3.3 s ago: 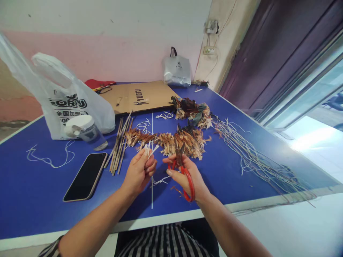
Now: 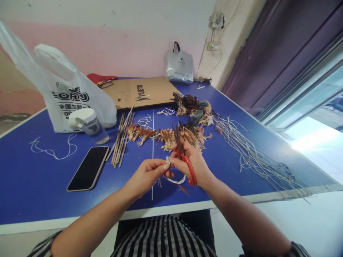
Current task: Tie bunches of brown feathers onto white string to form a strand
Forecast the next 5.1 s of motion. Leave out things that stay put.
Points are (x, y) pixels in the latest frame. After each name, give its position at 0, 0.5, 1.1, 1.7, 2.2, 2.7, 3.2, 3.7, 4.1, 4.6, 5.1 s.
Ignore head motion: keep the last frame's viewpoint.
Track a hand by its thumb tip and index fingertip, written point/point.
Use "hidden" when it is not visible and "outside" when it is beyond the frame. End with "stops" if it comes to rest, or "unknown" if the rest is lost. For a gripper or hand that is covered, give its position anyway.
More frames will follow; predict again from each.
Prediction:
red-handled scissors: (184, 158) (217, 151) (191, 183) (188, 174) (184, 175) (176, 178) (173, 181) (172, 178) (203, 164) (207, 163) (193, 167)
bundle of short white strings: (167, 166) (149, 135) (164, 131) (156, 140) (153, 144) (158, 142) (160, 141) (162, 143) (160, 155) (157, 153) (169, 153)
left hand: (171, 166)/(172, 174) (150, 125)/(152, 126) (165, 120)/(167, 119) (155, 131)/(157, 131) (152, 135)/(154, 134) (162, 139)/(165, 141) (163, 139)/(165, 143) (165, 143)/(168, 148) (162, 149)/(164, 154) (162, 148)/(165, 152) (174, 148)/(179, 153)
right hand: (170, 160)/(171, 150) (206, 145)/(204, 140) (178, 172)/(165, 178) (175, 159)/(163, 164) (171, 162)/(165, 168) (165, 167)/(159, 170) (166, 170)/(159, 173) (162, 171)/(160, 167) (198, 150)/(189, 155) (200, 153)/(192, 159) (180, 158)/(177, 165)

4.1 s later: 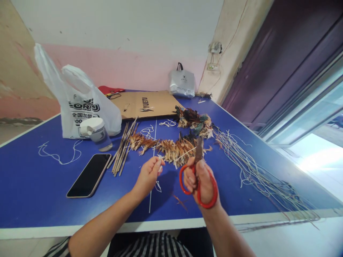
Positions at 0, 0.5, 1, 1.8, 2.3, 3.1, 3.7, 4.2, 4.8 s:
red-handled scissors: (198, 173) (202, 174) (189, 177) (197, 167) (180, 175) (191, 194) (195, 188) stops
bundle of short white strings: (160, 164) (157, 163) (168, 163) (160, 165) (150, 162) (142, 160) (143, 165) (158, 176) (158, 178)
left hand: (163, 159)/(164, 164) (162, 158)/(165, 162) (173, 158)/(178, 164) (163, 158)/(165, 161) (152, 154)/(154, 155) (142, 154)/(143, 153) (143, 162)/(145, 165) (155, 184)/(163, 186) (155, 186)/(163, 189)
right hand: (196, 162)/(188, 166) (198, 165)/(190, 170) (179, 168)/(175, 176) (186, 167)/(183, 164) (170, 177)/(170, 170) (193, 188)/(187, 182) (170, 165)/(170, 168) (162, 168)/(163, 168) (158, 169)/(156, 168)

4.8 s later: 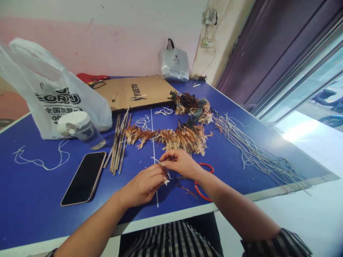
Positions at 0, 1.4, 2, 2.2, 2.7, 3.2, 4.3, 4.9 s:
bundle of short white strings: (164, 173) (155, 162) (150, 156) (139, 150) (145, 139) (156, 151) (168, 162) (150, 151)
left hand: (162, 183)/(171, 185) (155, 158)/(159, 152) (150, 150)/(153, 149) (137, 137)/(139, 137) (142, 123)/(146, 120) (157, 134)/(160, 134) (175, 152)/(177, 154) (152, 138)/(154, 139)
right hand: (163, 164)/(160, 163) (156, 158)/(156, 164) (157, 164)/(155, 167) (165, 162)/(162, 166) (175, 161)/(170, 154) (183, 162)/(180, 165) (201, 171)/(198, 170) (221, 195)/(209, 176)

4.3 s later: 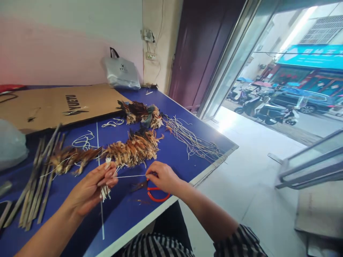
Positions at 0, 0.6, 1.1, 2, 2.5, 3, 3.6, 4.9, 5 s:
red-handled scissors: (153, 189) (153, 186) (152, 185) (114, 200) (111, 199) (110, 198) (106, 196) (108, 148) (105, 146)
bundle of short white strings: (106, 181) (75, 177) (72, 181) (77, 179) (82, 181) (91, 174) (98, 172) (74, 163) (80, 164)
left hand: (113, 168)/(114, 169) (78, 160)/(79, 161) (76, 162)/(80, 163) (81, 166)/(85, 166) (84, 168)/(85, 165) (96, 169)/(96, 177) (99, 175)/(102, 181) (77, 165)/(81, 163) (81, 165)/(86, 163)
right hand: (148, 176)/(146, 177) (169, 191)/(159, 177) (160, 184)/(148, 171) (105, 204)/(99, 196) (98, 201)/(97, 194) (101, 197)/(100, 191) (106, 184)/(101, 186) (98, 155)/(106, 145) (96, 150)/(103, 140)

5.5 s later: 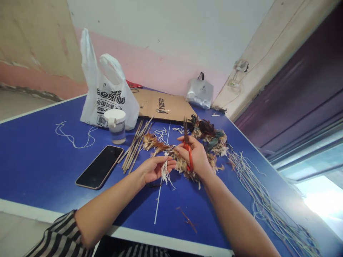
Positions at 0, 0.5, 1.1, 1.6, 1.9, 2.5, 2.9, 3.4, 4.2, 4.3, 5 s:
red-handled scissors: (188, 148) (180, 165) (196, 184) (241, 216) (240, 212) (239, 206) (252, 200) (260, 216) stops
bundle of short white strings: (165, 170) (163, 162) (159, 161) (169, 161) (185, 168) (177, 174) (184, 177) (206, 189) (235, 197) stops
small reddish-brown feather: (188, 220) (188, 220) (188, 220) (188, 220) (188, 220) (188, 220) (188, 220) (188, 220) (185, 212) (184, 208) (184, 177)
small dark feather: (156, 185) (156, 185) (156, 185) (156, 185) (156, 185) (156, 185) (156, 185) (156, 185) (156, 185) (156, 185) (166, 169)
left hand: (168, 158)/(171, 158) (163, 152)/(166, 150) (162, 151)/(162, 150) (175, 151)/(175, 151) (195, 164)/(196, 165) (185, 166)/(185, 169) (194, 171)/(195, 175) (205, 182)/(208, 176) (149, 185)/(149, 188) (154, 183)/(153, 185) (166, 171)/(169, 166)
right hand: (177, 148)/(178, 141) (171, 164)/(170, 157) (192, 184)/(190, 171) (244, 216)/(234, 205) (221, 193)/(215, 181) (233, 216)/(227, 201) (241, 196)/(239, 191) (210, 188)/(204, 186) (192, 215)/(190, 219) (189, 209)/(188, 213) (183, 174)/(184, 174)

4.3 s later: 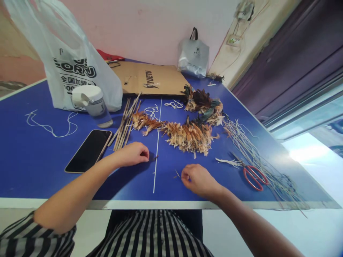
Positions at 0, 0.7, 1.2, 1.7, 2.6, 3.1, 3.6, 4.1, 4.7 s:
small reddish-brown feather: (181, 177) (178, 150) (172, 152) (170, 142) (162, 144) (163, 148) (164, 148) stops
small dark feather: (152, 158) (159, 145) (166, 150) hidden hidden hidden hidden hidden hidden
left hand: (148, 160)/(147, 162) (159, 147)/(162, 142) (166, 148)/(170, 149) (160, 140)/(160, 140) (160, 139)/(161, 141) (163, 143)/(163, 145) (165, 143)/(164, 146) stops
right hand: (185, 177)/(184, 180) (176, 147)/(177, 148) (173, 153)/(172, 152) (175, 146)/(172, 142) (171, 145)/(168, 139) (168, 148)/(164, 146) (167, 148)/(165, 145) (167, 145)/(166, 147) (169, 150)/(169, 152)

